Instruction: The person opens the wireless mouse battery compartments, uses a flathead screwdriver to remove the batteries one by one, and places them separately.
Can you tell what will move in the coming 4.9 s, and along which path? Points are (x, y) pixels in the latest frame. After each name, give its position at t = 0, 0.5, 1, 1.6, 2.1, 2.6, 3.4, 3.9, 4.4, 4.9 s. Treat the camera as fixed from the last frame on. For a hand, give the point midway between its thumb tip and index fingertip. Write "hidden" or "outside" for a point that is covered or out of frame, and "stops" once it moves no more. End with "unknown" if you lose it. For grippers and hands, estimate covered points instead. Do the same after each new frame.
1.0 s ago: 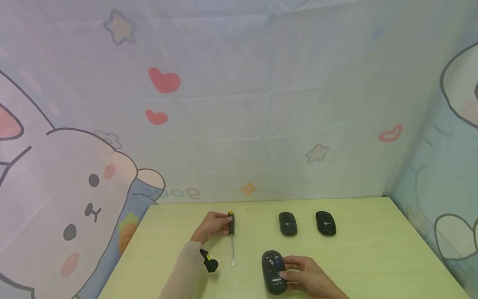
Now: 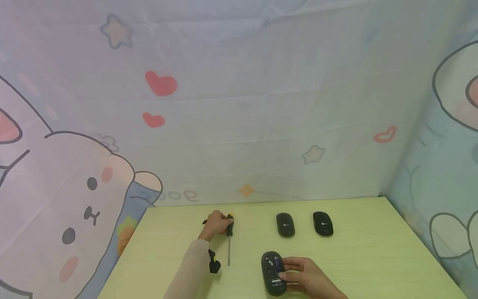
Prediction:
left hand: (230, 217) (227, 213) (237, 217) (257, 237) (263, 248) (269, 254) (270, 257) (267, 257) (266, 255) (270, 254)

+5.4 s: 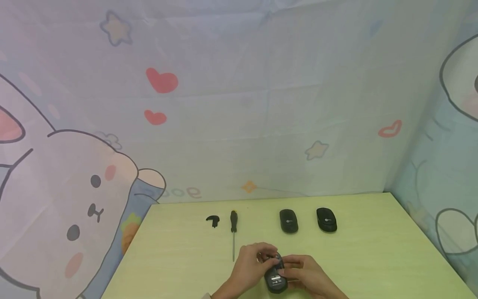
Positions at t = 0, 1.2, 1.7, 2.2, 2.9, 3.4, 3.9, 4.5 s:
small blue battery: (279, 261) (253, 241) (236, 236) (222, 234) (202, 226) (196, 222) stops
left hand: (275, 249) (252, 227) (233, 222) (222, 222) (205, 217) (197, 214) stops

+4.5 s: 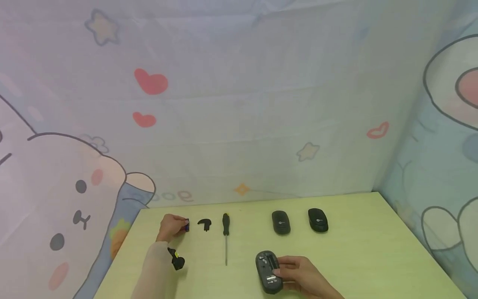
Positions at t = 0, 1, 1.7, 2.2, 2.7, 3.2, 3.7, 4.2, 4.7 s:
black wireless mouse: (269, 272) (271, 273) (267, 271) (264, 270) (264, 273) (261, 273) (258, 257) (255, 240) (251, 232)
left hand: (189, 217) (189, 216) (206, 221) (241, 243) (252, 255) (251, 254) (247, 240) (246, 223) (241, 217)
right hand: (270, 259) (271, 259) (268, 258) (265, 258) (264, 261) (263, 263) (260, 254) (257, 236) (254, 230)

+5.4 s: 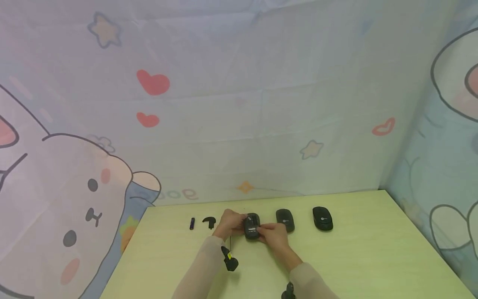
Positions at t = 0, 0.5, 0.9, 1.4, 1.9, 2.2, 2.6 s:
left hand: (244, 213) (244, 212) (242, 213) (242, 210) (252, 209) (256, 216) (264, 218)
right hand: (255, 223) (255, 221) (255, 220) (256, 221) (260, 217) (268, 217) (279, 219)

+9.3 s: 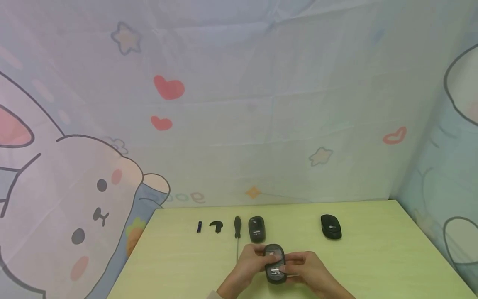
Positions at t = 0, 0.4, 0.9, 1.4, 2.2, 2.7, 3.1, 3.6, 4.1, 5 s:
black wireless mouse: (276, 263) (274, 266) (276, 268) (276, 267) (277, 268) (276, 270) stops
black plastic battery cover: (277, 250) (275, 252) (277, 254) (277, 252) (278, 254) (278, 256) (276, 256) (274, 249) (261, 239) (236, 240)
left hand: (273, 247) (274, 249) (276, 253) (278, 251) (269, 245) (267, 246) (266, 247) (263, 241) (251, 233) (228, 231)

